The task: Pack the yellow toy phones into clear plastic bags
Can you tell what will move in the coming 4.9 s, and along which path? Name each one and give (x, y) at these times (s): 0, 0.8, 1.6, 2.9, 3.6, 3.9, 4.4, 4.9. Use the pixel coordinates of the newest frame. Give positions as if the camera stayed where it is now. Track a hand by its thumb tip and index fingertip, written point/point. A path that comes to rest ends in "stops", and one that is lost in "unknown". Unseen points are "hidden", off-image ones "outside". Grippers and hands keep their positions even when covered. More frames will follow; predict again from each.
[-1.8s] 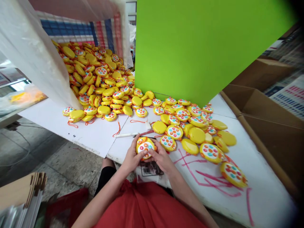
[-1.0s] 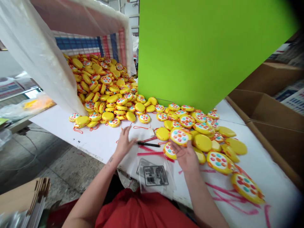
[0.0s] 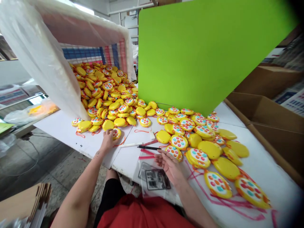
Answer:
yellow toy phone: (115, 134) (144, 147) (149, 157) (195, 136) (191, 134) stops
yellow toy phone: (120, 122) (120, 122) (120, 122) (124, 131) (141, 141) (151, 158) (152, 159) (193, 136)
left hand: (119, 138)/(116, 131) (144, 151)/(140, 144) (150, 158)/(146, 147) (130, 137)/(125, 127) (137, 140)/(136, 138) (155, 168)/(149, 145) (148, 156)/(148, 147) (119, 134)/(110, 126)
right hand: (162, 154)/(159, 151) (143, 155)/(146, 141) (152, 156)/(151, 145) (192, 144)/(203, 136) (158, 152)/(154, 145) (157, 153)/(154, 148) (153, 159)/(151, 148) (200, 146)/(218, 139)

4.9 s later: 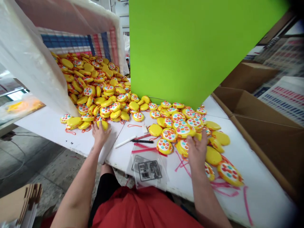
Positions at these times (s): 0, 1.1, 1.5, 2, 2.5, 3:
yellow toy phone: (103, 126) (144, 152) (143, 151) (147, 154) (146, 154) (142, 154)
left hand: (111, 130)/(102, 122) (141, 148)/(139, 140) (141, 148)/(140, 141) (152, 163)/(143, 142) (148, 160)/(142, 143) (141, 152)/(140, 145)
right hand: (189, 137)/(204, 130) (150, 151)/(148, 146) (146, 159)/(146, 143) (151, 149)/(147, 145) unknown

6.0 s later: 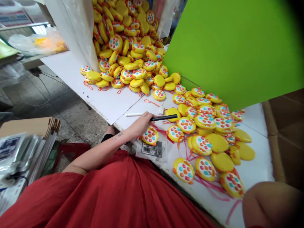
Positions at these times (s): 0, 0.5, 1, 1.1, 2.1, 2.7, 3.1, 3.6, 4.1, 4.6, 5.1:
black marker pen: (163, 118) (163, 119) (168, 142) (169, 153) (179, 131) (176, 131) (174, 131) (173, 131) (173, 131) (173, 131) (180, 131)
left hand: (153, 122)/(155, 120) (155, 125)/(156, 123) (157, 144)/(158, 143) (156, 149)/(159, 147) (156, 141)/(152, 125) (154, 144)/(153, 128) stops

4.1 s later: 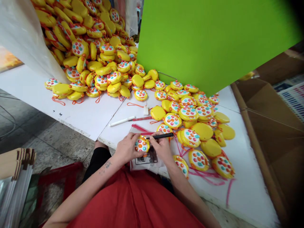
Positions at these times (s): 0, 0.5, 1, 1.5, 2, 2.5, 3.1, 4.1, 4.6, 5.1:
yellow toy phone: (142, 145) (142, 145) (142, 145) (142, 148) (141, 145) (141, 145) (141, 145) (162, 134) (162, 135) (155, 131)
black marker pen: (161, 136) (161, 136) (167, 136) (155, 146) (152, 144) (125, 115) (140, 118) (109, 108) stops
white pen: (123, 121) (123, 121) (123, 121) (123, 121) (123, 121) (127, 112) (141, 116) (105, 103) stops
left hand: (144, 154)/(140, 135) (144, 154)/(140, 135) (145, 154)/(140, 134) (141, 152)/(142, 130) (140, 153)/(148, 134) (125, 117)/(122, 115) (137, 115)/(139, 115) (144, 158)/(145, 145) (143, 142)/(141, 137) (145, 144)/(146, 141)
right hand: (151, 137)/(152, 137) (151, 137)/(152, 137) (155, 135)/(156, 134) (146, 146)/(146, 144) (141, 147)/(141, 146) (170, 153)/(168, 149) (173, 153)/(170, 150) (174, 135)/(166, 129) (166, 137)/(163, 131) (159, 136)/(159, 127)

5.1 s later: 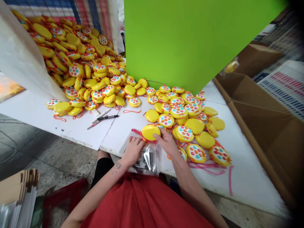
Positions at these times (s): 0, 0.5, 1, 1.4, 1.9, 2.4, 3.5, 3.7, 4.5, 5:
yellow toy phone: (151, 132) (145, 149) (142, 157) (143, 155) (144, 155) (145, 158) (150, 160) (149, 158) (150, 159) (150, 156)
clear plastic bag: (145, 156) (144, 157) (143, 157) (143, 154) (144, 155) (146, 160) (150, 162) (150, 161) (154, 168) (154, 162)
left hand: (144, 146)/(145, 143) (144, 144)/(143, 144) (140, 141)/(136, 135) (136, 140)/(133, 135) (139, 139)/(140, 142) (142, 142)/(146, 136) (144, 144)/(149, 142) (142, 141)/(146, 142) (146, 147)/(146, 144) (147, 147)/(147, 143)
right hand: (155, 136)/(154, 128) (152, 135)/(150, 134) (153, 139)/(150, 133) (155, 138)/(155, 132) (154, 138)/(153, 129) (143, 139)/(140, 133) (157, 143)/(159, 146) (196, 154)/(199, 157) (178, 149)/(175, 145) (263, 190)/(273, 184)

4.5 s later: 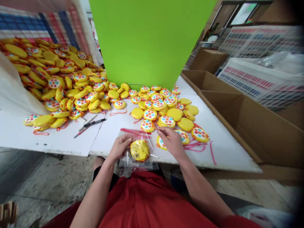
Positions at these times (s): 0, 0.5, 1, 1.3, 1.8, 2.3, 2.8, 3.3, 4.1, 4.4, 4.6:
yellow toy phone: (162, 142) (162, 142) (162, 142) (162, 142) (162, 142) (162, 142) (161, 133) (141, 136) (138, 152) (140, 151) (141, 152)
clear plastic bag: hidden hidden hidden (133, 149) (133, 149) (133, 149) (134, 150) (130, 148) (128, 142) (128, 139) (127, 138)
left hand: (133, 139)/(134, 138) (134, 139)/(135, 137) (132, 140)/(135, 139) (132, 140)/(135, 137) (131, 139)/(130, 146) (140, 145)/(139, 143) (143, 145)/(141, 141) (141, 144)/(139, 143) (134, 138)/(132, 132) (133, 137)/(135, 140) (136, 138)/(140, 136)
right hand: (160, 132)/(158, 131) (228, 148)/(233, 141) (145, 136)/(144, 135) (152, 134)/(151, 134) (151, 135)/(150, 132) unknown

